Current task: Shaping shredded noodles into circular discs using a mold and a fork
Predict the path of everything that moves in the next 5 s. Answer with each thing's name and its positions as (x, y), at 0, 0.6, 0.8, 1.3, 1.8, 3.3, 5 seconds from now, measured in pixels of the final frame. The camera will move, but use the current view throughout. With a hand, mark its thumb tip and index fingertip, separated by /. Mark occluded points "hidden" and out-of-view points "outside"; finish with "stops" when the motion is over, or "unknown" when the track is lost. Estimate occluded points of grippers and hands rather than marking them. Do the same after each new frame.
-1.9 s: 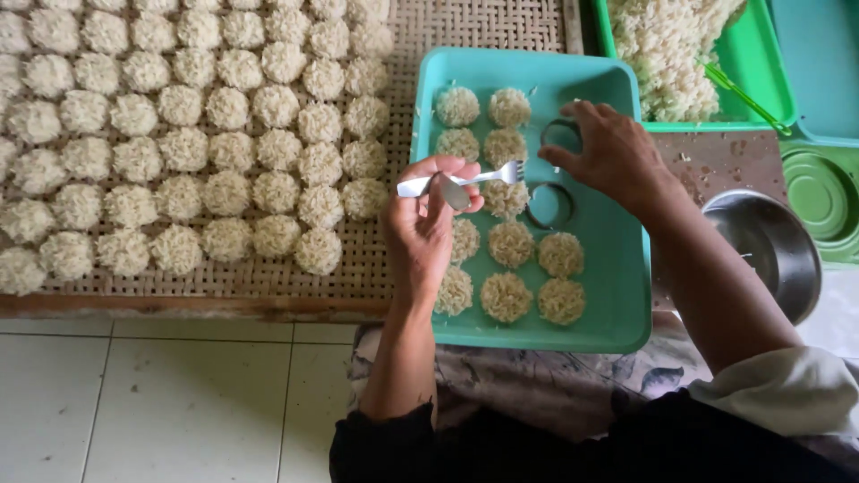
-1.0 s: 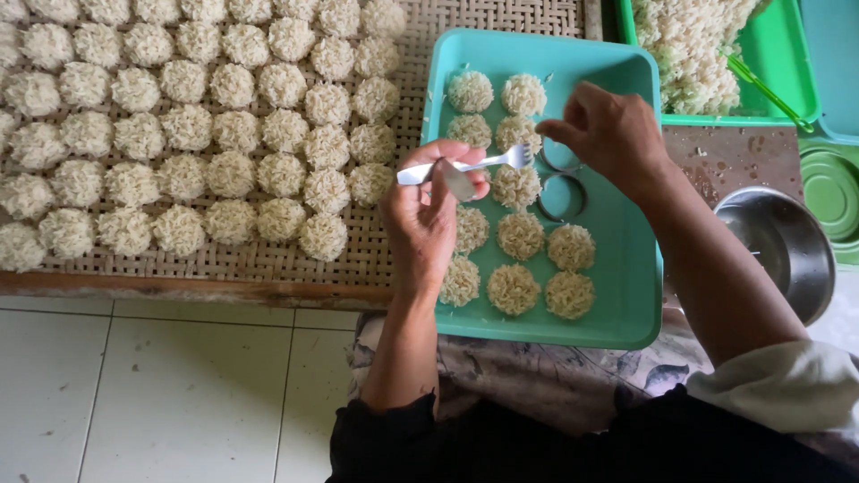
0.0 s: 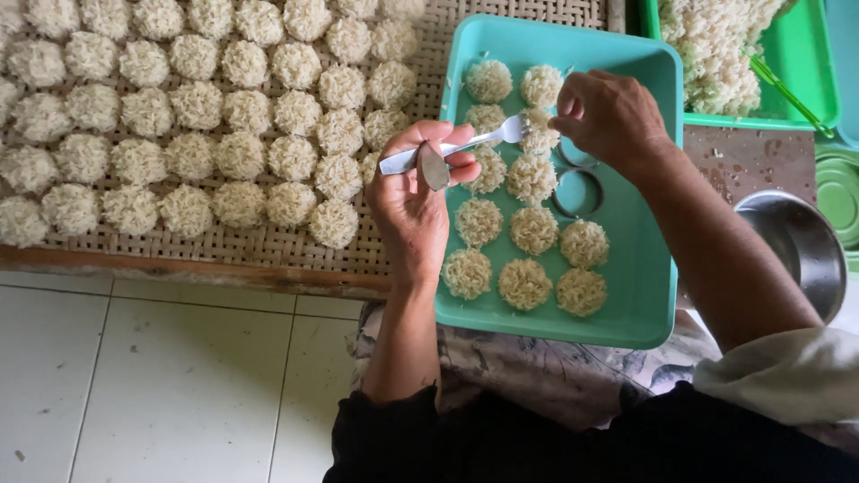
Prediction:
metal fork: (455, 146) (486, 143) (497, 141) (501, 139) (502, 142) (480, 135) (490, 143)
metal spoon: (432, 165) (443, 154) (453, 151) (459, 146) (458, 149) (440, 162) (458, 172)
green plastic tongs: (789, 95) (789, 95) (789, 95) (789, 95) (789, 95) (748, 87) hidden
left hand: (446, 153)/(443, 129) (469, 136)/(466, 120) (478, 134)/(474, 122) (484, 137)/(484, 118) (481, 136)/(484, 121) (464, 135)/(460, 125) (474, 141)/(479, 132)
right hand: (560, 116)/(571, 109) (765, 244)/(766, 238) (759, 246)/(753, 239) (809, 276)/(779, 257) outside (757, 95)/(748, 83) (713, 0)/outside

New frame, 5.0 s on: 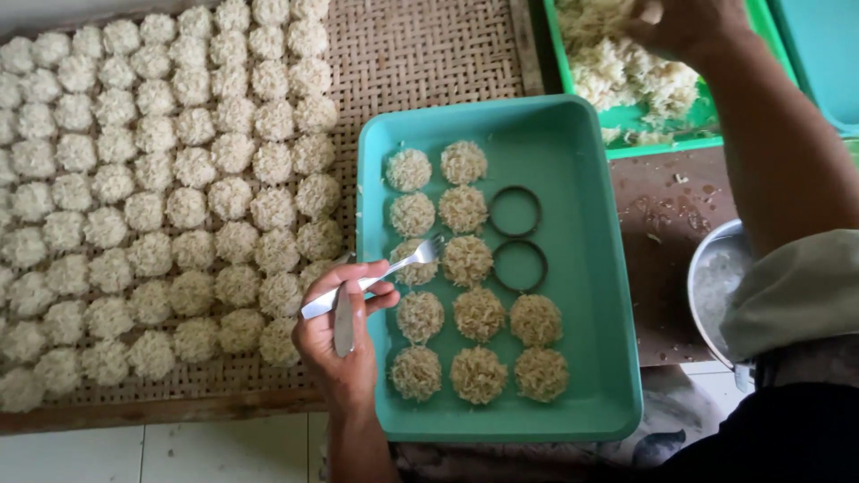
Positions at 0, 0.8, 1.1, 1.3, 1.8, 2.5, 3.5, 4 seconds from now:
metal fork: (374, 279) (365, 289) (368, 291) (369, 290) (368, 291) (362, 297) (346, 313) (357, 305)
metal spoon: (344, 319) (346, 322) (351, 322) (353, 323) (354, 325) (351, 326) (341, 338) (341, 334)
clump of shredded noodles: hidden (671, 57) (682, 61) (687, 58) (687, 60) (728, 51) (504, 281) (507, 278)
left hand: (354, 284)/(363, 269) (356, 295)/(358, 277) (356, 295)/(362, 280) (357, 298)/(361, 280) (359, 299)/(361, 280) (357, 304)/(358, 285) (327, 308)/(346, 298) (335, 305)/(348, 289)
right hand: (632, 29)/(638, 22) (697, 51)/(698, 45) (709, 76)/(710, 61) (706, 56)/(713, 38) (674, 63)/(685, 56) (749, 45)/(754, 24) (507, 281)/(501, 278) (593, 197)/(576, 198)

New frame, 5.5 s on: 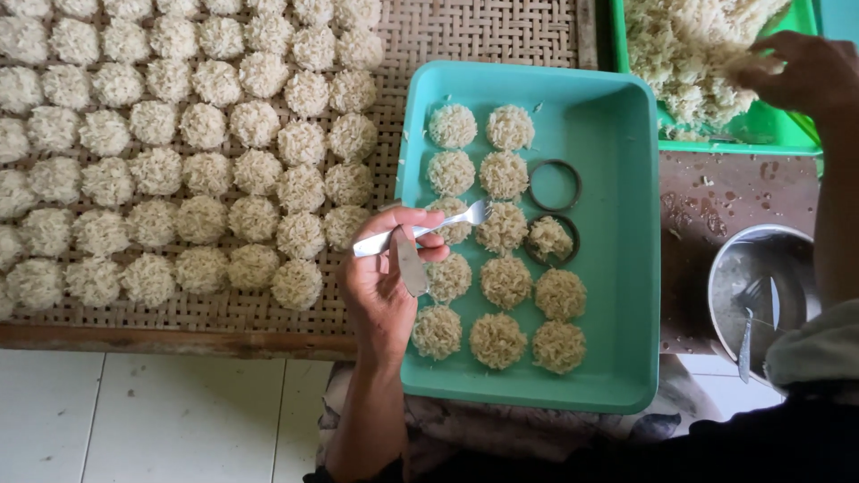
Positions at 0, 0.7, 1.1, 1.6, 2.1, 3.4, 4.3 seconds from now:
metal fork: (424, 228) (426, 233) (423, 238) (412, 239) (411, 239) (410, 239) (417, 240)
clump of shredded noodles: (749, 67) (825, 45) (635, 128) (549, 180) (543, 191) stops
left hand: (417, 237)/(422, 217) (427, 244)/(422, 219) (426, 244)/(420, 221) (393, 233)/(415, 226) (392, 234)/(415, 226) (405, 245)/(409, 223) (420, 244)/(420, 221)
right hand: (727, 79)/(753, 56) (820, 61)/(839, 28) (666, 147)/(643, 124) (564, 173)/(545, 163) (589, 158)/(561, 159) (598, 117)/(552, 143) (567, 135)/(570, 128)

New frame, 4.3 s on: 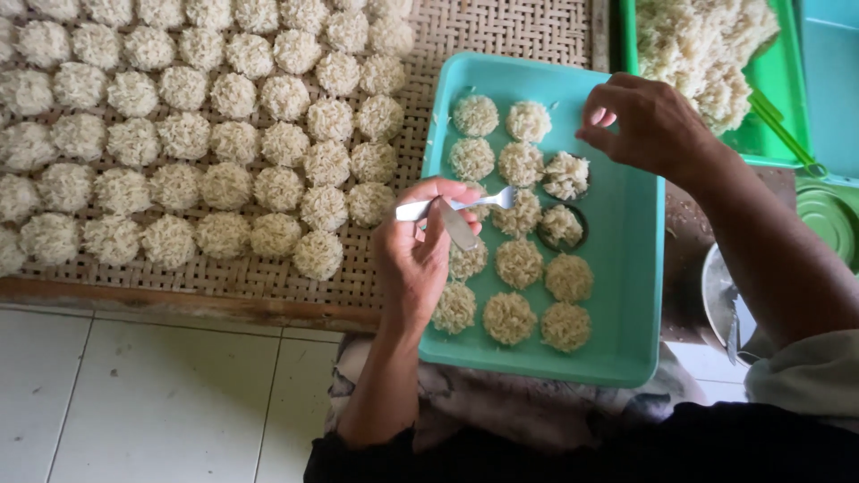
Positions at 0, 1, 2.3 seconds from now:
metal fork: (456, 205) (530, 228) (518, 224)
metal spoon: (458, 227) (548, 236) (614, 223)
left hand: (459, 210)/(461, 188) (529, 226)/(547, 214) (514, 223)/(526, 195)
right hand: (587, 131)/(590, 125) (594, 239)/(587, 200) (635, 217)/(648, 195)

